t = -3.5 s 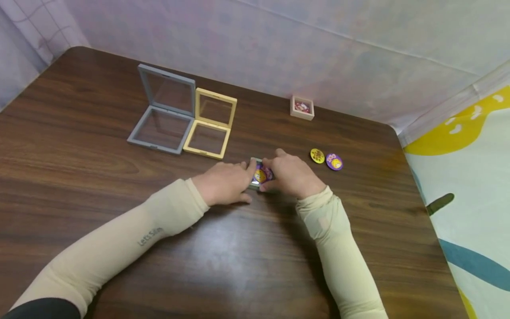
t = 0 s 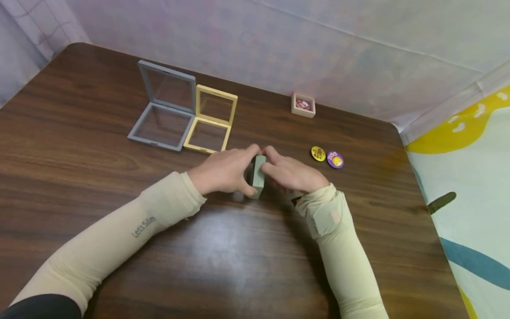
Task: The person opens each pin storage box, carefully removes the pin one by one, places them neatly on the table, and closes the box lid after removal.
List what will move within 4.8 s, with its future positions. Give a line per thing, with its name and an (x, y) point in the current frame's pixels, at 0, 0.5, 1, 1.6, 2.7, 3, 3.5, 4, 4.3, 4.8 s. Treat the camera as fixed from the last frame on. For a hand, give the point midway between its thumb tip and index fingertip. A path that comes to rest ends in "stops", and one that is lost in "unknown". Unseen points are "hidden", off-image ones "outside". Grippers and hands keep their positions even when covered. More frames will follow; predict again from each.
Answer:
green pin storage box: (257, 176) (258, 178) (260, 179) (261, 185) stops
right hand: (259, 165) (259, 164) (263, 166) (278, 177) (277, 181) (277, 183) (275, 184) (262, 180) (264, 179) (261, 187)

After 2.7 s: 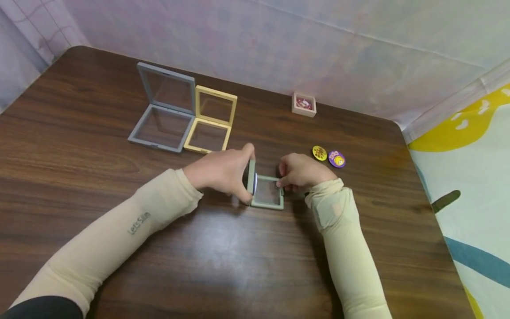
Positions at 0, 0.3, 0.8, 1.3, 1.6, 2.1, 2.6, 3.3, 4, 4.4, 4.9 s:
purple and yellow round pin: (256, 183) (257, 181) (259, 182) (260, 183) (262, 184) (265, 185) (266, 185) (268, 183) (295, 168) (303, 166) (339, 162)
right hand: (278, 182) (278, 183) (276, 184) (262, 181) (264, 180) (262, 187) (263, 186) (266, 185) (291, 171) (300, 168) (332, 164)

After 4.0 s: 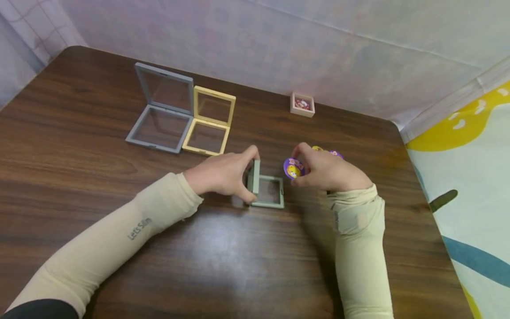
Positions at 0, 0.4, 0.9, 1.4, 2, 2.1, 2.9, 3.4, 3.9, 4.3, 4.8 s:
purple and yellow round pin: (294, 168) (302, 166) (338, 162) (351, 162) (372, 161) (371, 161) (351, 166) (345, 170) (342, 173) stops
right hand: (290, 171) (299, 169) (330, 164) (346, 162) (365, 163) (364, 164) (347, 168) (339, 172) stops

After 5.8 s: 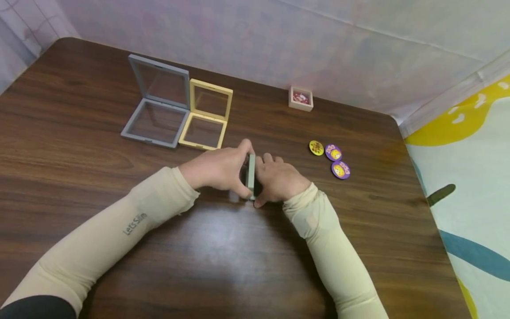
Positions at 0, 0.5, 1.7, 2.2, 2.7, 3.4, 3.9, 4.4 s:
green pin storage box: (253, 177) (256, 178) (253, 169) (253, 173) (254, 170) (245, 157) (241, 140) (239, 132)
left hand: (250, 176) (249, 177) (245, 199) (243, 199) (240, 195) (230, 180) (235, 164) (231, 159)
right hand: (252, 183) (254, 187) (256, 180) (261, 183) (264, 183) (262, 186) (258, 186) (257, 187)

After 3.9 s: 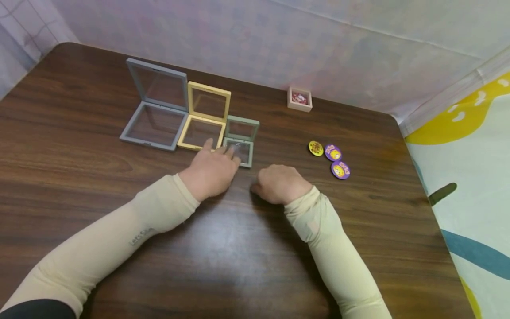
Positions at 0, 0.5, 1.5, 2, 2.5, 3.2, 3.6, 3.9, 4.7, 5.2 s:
green pin storage box: (240, 141) (238, 133) (235, 125) stops
pink storage box with red pin: (300, 99) (300, 99) (300, 99) (300, 99) (299, 99) (298, 105) (296, 130) (290, 160) (281, 170) (278, 179)
left hand: (234, 166) (230, 161) (231, 149) (236, 224) (234, 227) (238, 223) (240, 218) stops
right hand: (257, 187) (257, 188) (255, 188) (281, 147) (293, 118) (288, 122) (287, 151) (286, 182) (279, 168) (276, 176)

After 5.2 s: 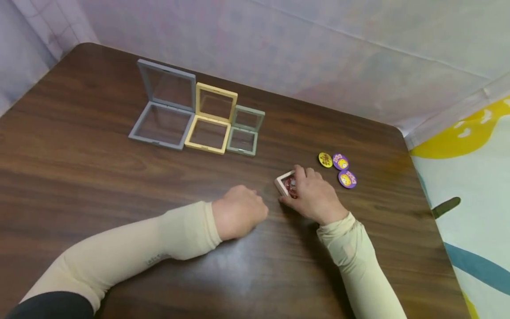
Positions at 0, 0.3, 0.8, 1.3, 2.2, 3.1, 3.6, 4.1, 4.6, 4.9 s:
pink storage box with red pin: (289, 184) (285, 186) (275, 188) (272, 185) (271, 191) (259, 189) (264, 185) (274, 185) (275, 192) (276, 192)
left hand: (251, 219) (241, 223) (269, 178) (265, 184) (259, 194) (266, 186) (260, 178) (270, 189) (267, 199) (266, 198)
right hand: (285, 182) (286, 180) (276, 181) (275, 180) (272, 187) (275, 171) (274, 180) (275, 184) (274, 189) (275, 191)

